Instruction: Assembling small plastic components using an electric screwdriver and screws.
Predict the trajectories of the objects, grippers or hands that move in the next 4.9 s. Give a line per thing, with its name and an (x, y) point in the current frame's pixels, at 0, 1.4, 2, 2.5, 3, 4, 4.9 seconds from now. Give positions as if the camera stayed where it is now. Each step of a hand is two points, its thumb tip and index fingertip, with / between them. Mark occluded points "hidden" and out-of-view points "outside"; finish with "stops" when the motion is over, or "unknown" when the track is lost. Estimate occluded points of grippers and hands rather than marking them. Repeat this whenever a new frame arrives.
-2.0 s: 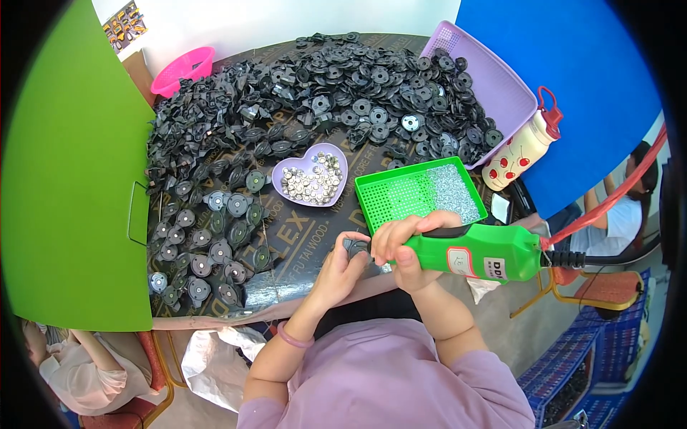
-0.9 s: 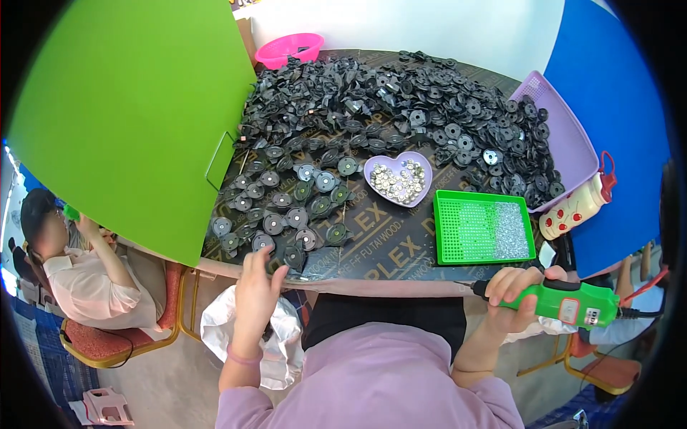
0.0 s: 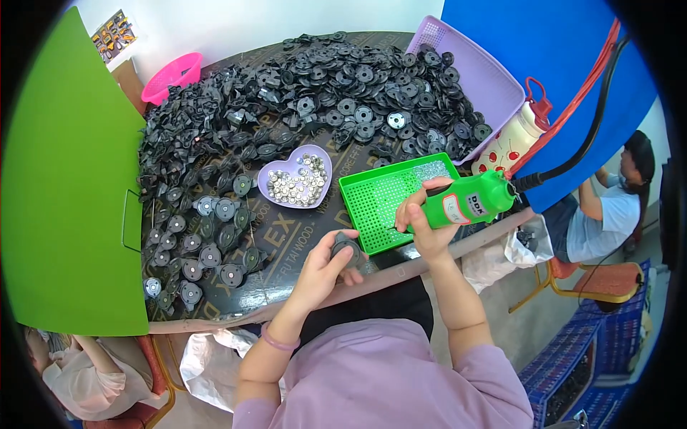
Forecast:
green electric screwdriver: (462, 204) (452, 237) (446, 239) (502, 226) (448, 189) (450, 239) (481, 199)
black plastic disc assembly: (346, 252) (348, 248) (347, 248) (338, 245) (332, 248) (343, 249) (343, 245)
left hand: (349, 250)/(354, 236) (352, 247)/(357, 237) (352, 247)/(355, 237) (345, 241)/(341, 230) (333, 237)/(326, 233) (343, 242)/(342, 228) (356, 253)/(343, 223)
right hand: (410, 205)/(427, 182) (383, 241)/(405, 205) (374, 243)/(396, 211) (430, 220)/(454, 185) (398, 192)/(417, 173) (381, 250)/(401, 215) (426, 196)/(449, 172)

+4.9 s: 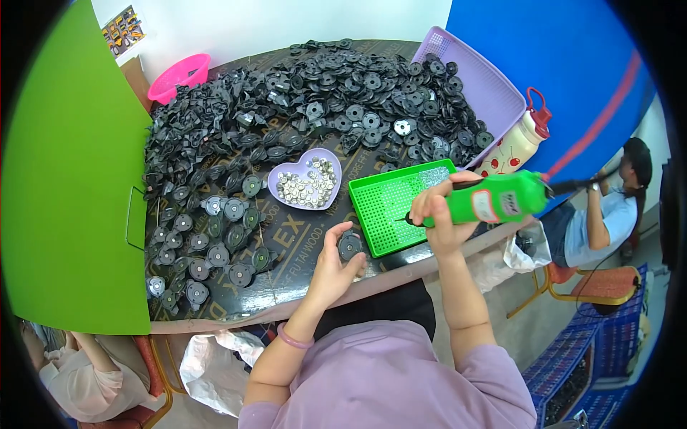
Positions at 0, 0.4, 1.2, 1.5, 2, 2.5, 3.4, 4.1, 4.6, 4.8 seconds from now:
green electric screwdriver: (485, 201) (462, 195) (485, 197) (472, 224) (444, 228) (499, 207) (524, 249) (505, 257) (515, 229) (489, 198)
black plastic disc assembly: (350, 247) (350, 251) (347, 249) (344, 247) (340, 245) (331, 227) (361, 209) hidden hidden hidden
black plastic disc assembly: (262, 258) (262, 258) (262, 258) (262, 258) (262, 258) (262, 258) (262, 258) (262, 258) (284, 267) (301, 270)
left hand: (362, 255)/(349, 226) (361, 255)/(350, 230) (357, 250)/(352, 237) (350, 245)/(349, 235) (347, 243)/(344, 234) (343, 227)/(337, 215) (383, 222)/(355, 194) (203, 355)/(186, 344) (290, 277)/(289, 263) (301, 268)/(302, 262)
right hand: (435, 199)/(456, 176) (415, 196)/(432, 177) (433, 197)/(447, 171) (417, 231)/(431, 198) (381, 232)/(399, 207) (442, 199)/(463, 172) (485, 246)/(503, 218) (470, 257)/(487, 223) (476, 226)/(491, 197) (445, 195)/(462, 170)

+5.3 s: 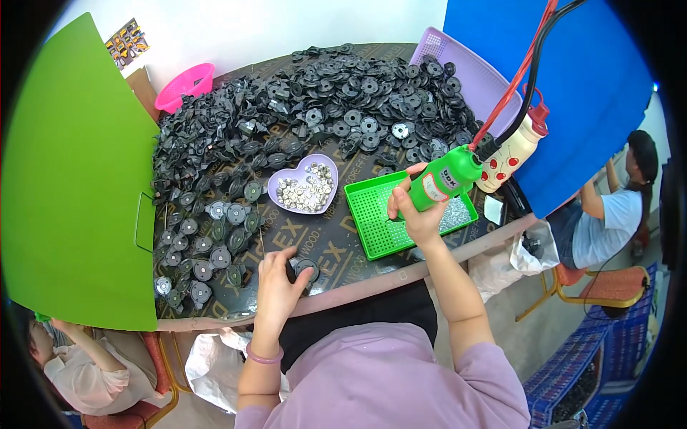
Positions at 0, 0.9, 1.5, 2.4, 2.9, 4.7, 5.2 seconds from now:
green electric screwdriver: (440, 182) (450, 231) (430, 234) (440, 184) (438, 178) (444, 174) (430, 177)
black plastic disc assembly: (304, 271) (346, 255) (348, 257) (348, 257) (347, 256) (336, 258) (331, 255)
left hand: (303, 268)/(291, 248) (349, 252)/(343, 236) (351, 255)/(343, 237) (353, 256)/(345, 241) (352, 256)/(352, 241) (339, 248)/(339, 236) (315, 241)/(327, 236)
right hand: (395, 189)/(410, 170) (392, 240)/(410, 206) (367, 241)/(384, 216) (395, 188)/(410, 169) (393, 186)/(409, 168) (397, 182)/(411, 162) (388, 186)/(402, 168)

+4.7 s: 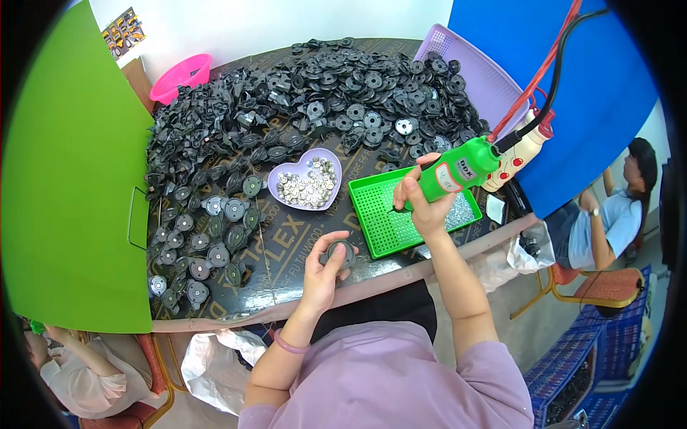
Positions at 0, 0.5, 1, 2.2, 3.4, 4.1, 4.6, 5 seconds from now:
green electric screwdriver: (453, 173) (438, 175) (456, 178) (467, 226) (468, 229) (465, 227) (467, 232) (469, 232)
left hand: (342, 246)/(342, 234) (317, 239)/(330, 233) (320, 237)/(338, 239) (335, 240)/(345, 243) (340, 244)/(349, 251) (338, 244)/(350, 248) stops
right hand: (406, 179)/(420, 159) (395, 182)/(410, 165) (408, 182)/(423, 163) (407, 239)/(418, 203) (408, 243)/(421, 203) (400, 239)/(417, 201) stops

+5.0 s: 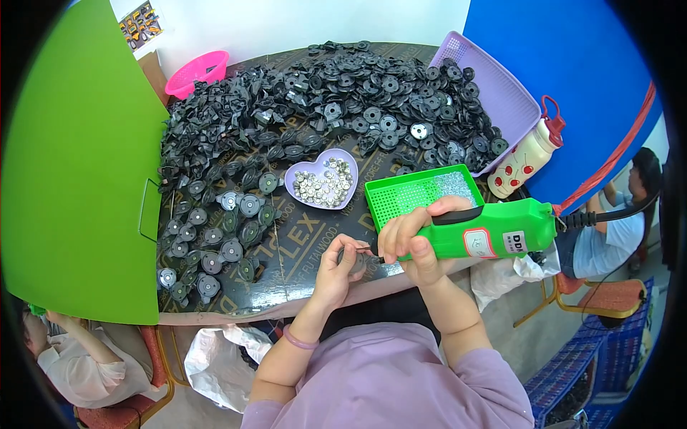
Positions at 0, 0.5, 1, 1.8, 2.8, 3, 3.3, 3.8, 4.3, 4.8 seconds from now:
green electric screwdriver: (483, 233) (479, 227) (473, 241) (454, 223) (470, 158) (480, 154) (468, 150) (457, 142) (439, 134) (441, 146)
black plastic disc assembly: (246, 269) (246, 269) (246, 269) (246, 269) (249, 269) (253, 275) (266, 265) (328, 181) (338, 193) (347, 198)
left hand: (348, 243)/(360, 247) (355, 245)/(363, 251) (351, 239)/(359, 242) (358, 240)/(365, 241) (246, 281)/(253, 257) (250, 285)/(254, 265) (272, 272)/(268, 261) (327, 170)/(322, 164) (339, 180)/(335, 174) (345, 189)/(350, 183)
right hand: (418, 242)/(436, 206) (415, 239)/(432, 203) (408, 250)/(426, 217) (400, 243)/(414, 203) (431, 154)/(440, 135) (438, 152)/(446, 134) (429, 148)/(439, 133) (416, 146)/(428, 132) (402, 147)/(412, 133) (404, 155)/(414, 140)

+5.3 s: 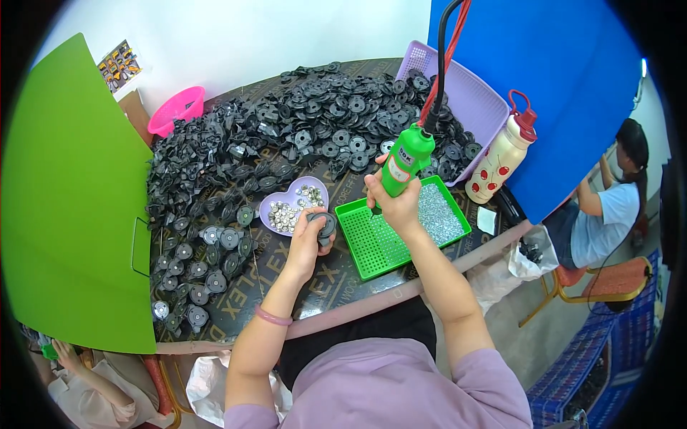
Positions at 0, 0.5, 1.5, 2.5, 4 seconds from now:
green electric screwdriver: (404, 162) (398, 161) (420, 177) (411, 168) (417, 188)
black plastic disc assembly: (322, 227) (333, 234) (336, 235) stops
left hand: (321, 219)/(325, 211) (332, 227)/(337, 223) (340, 228)/(342, 223) (352, 238)/(349, 228) (353, 237)/(346, 229)
right hand: (368, 177)/(377, 162) (365, 178)/(375, 163) (366, 190)/(377, 170) (372, 184)/(382, 168) (359, 207)/(374, 176)

